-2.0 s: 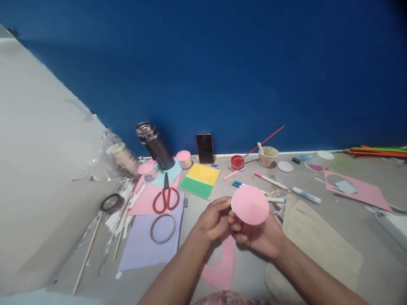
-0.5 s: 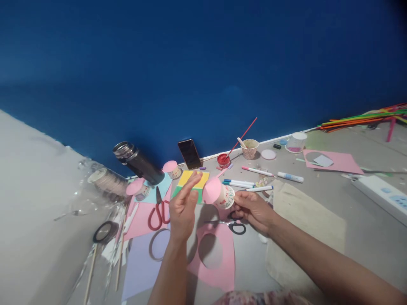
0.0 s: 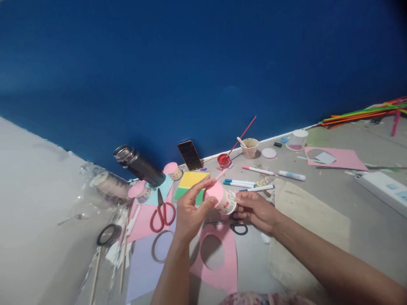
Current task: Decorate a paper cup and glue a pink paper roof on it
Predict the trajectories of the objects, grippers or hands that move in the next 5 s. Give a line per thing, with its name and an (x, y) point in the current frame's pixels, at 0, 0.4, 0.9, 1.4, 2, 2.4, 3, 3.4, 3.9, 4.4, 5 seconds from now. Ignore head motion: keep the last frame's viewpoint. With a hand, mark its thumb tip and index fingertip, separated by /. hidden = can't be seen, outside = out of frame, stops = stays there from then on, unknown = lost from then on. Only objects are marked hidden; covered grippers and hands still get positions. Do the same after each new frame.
decorated paper cup with pink roof: (221, 198) (221, 199) (222, 200) (226, 204) (227, 198) (224, 200) (224, 202) (226, 198) (227, 192) (226, 190) (224, 189)
left hand: (216, 196)/(213, 183) (219, 199)/(211, 180) (221, 199)/(214, 181) (222, 200)/(226, 191) (215, 200)/(217, 186) (220, 199)/(207, 179) (222, 207)/(204, 183) (218, 211)/(201, 187) (221, 214)/(214, 192) stops

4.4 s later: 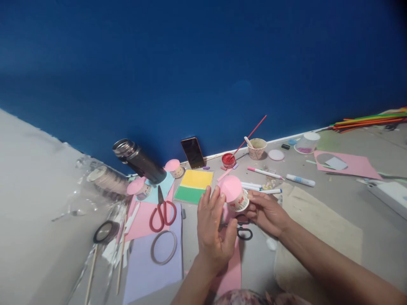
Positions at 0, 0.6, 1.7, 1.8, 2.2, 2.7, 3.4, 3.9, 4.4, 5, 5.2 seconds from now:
decorated paper cup with pink roof: (234, 193) (231, 192) (227, 200) (233, 190) (232, 188) (234, 189) (119, 201) (144, 196) (163, 186) (151, 197) (156, 199)
left hand: (230, 219)/(224, 196) (229, 217)/(224, 195) (213, 209)/(209, 189) (210, 205)/(204, 186) (215, 200)/(212, 194) (229, 207)/(227, 214) (125, 217)/(120, 222) (145, 208)/(140, 214) (158, 198)/(159, 196) (147, 209)/(150, 204) (149, 210)/(153, 206)

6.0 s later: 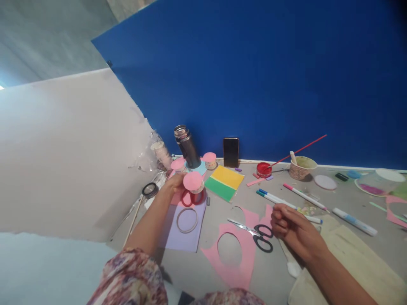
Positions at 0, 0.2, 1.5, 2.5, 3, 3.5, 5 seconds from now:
decorated paper cup with pink roof: (202, 192) (206, 196) (240, 186) (211, 174) (200, 169) stops
smartphone: (231, 152) (231, 152) (231, 152) (231, 152) (231, 152) (231, 152) (256, 183)
right hand: (279, 208)/(277, 211) (282, 207)/(280, 210) (251, 194)/(254, 203) (251, 200)/(248, 202) (251, 200)/(248, 203) (251, 201)/(247, 202) (265, 187)/(256, 181)

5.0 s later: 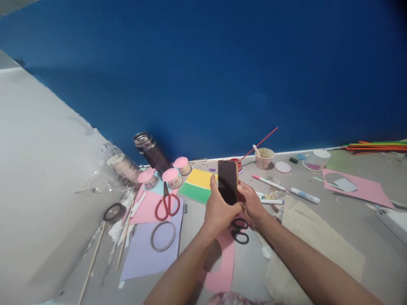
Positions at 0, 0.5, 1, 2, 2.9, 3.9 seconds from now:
smartphone: (228, 182) (228, 183) (230, 190) (232, 193) (232, 193) (237, 184)
left hand: (239, 204)/(214, 176) (243, 201)/(213, 175) (231, 199)/(226, 188) (203, 186)/(216, 193) (203, 187)/(215, 194) (215, 186)/(222, 196)
right hand: (234, 185)/(227, 181) (236, 184)/(225, 186) (237, 181)/(219, 191) (243, 178)/(218, 193) (242, 180)/(220, 192) (248, 175)/(224, 182)

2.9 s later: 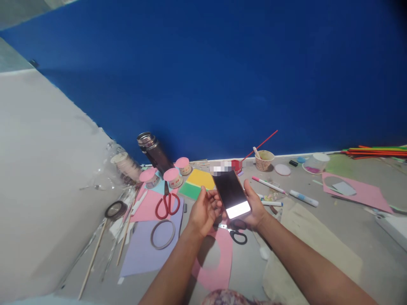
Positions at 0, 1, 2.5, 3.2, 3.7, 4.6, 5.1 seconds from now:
smartphone: (231, 193) (237, 185) (232, 188) (205, 154) (209, 155) (217, 156) (217, 156)
left hand: (203, 187)/(215, 194) (215, 186)/(222, 196) (223, 160)/(218, 169) (197, 133)/(196, 134) unknown
right hand: (242, 181)/(220, 192) (248, 176)/(224, 182) (241, 178)/(218, 185) (248, 174)/(236, 182) (247, 172)/(232, 185) (230, 188)/(230, 193) (237, 183)/(230, 193)

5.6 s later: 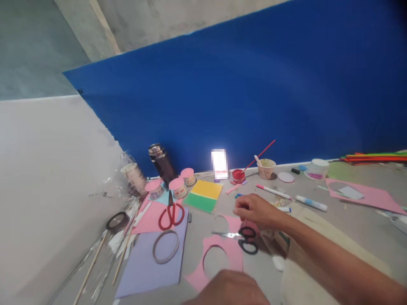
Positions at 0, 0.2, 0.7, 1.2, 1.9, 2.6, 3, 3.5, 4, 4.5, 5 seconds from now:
black-handled scissors: (240, 236) (240, 233) (242, 233) (268, 188) (343, 205) (330, 205) stops
pink paper with circular hole: (219, 259) (219, 259) (219, 259) (219, 259) (219, 259) (219, 259) (219, 259) (217, 253) (219, 257) (200, 237) (216, 257)
left hand: outside outside (249, 277)/(237, 281) (229, 232)/(227, 241) (230, 290)/(237, 252) outside/(238, 253) outside/(243, 275) outside/(238, 290) (230, 287)/(231, 246) (204, 246)/(207, 242) (211, 240)/(207, 262)
right hand: (236, 212)/(242, 214) (250, 238)/(250, 237) (250, 237)/(250, 236) (265, 197)/(266, 196) (346, 209)/(357, 217) (321, 202)/(326, 204) (232, 241)/(231, 241) (232, 252)/(230, 254) (234, 255)/(235, 261) (234, 235)/(232, 234) (247, 224)/(253, 222)

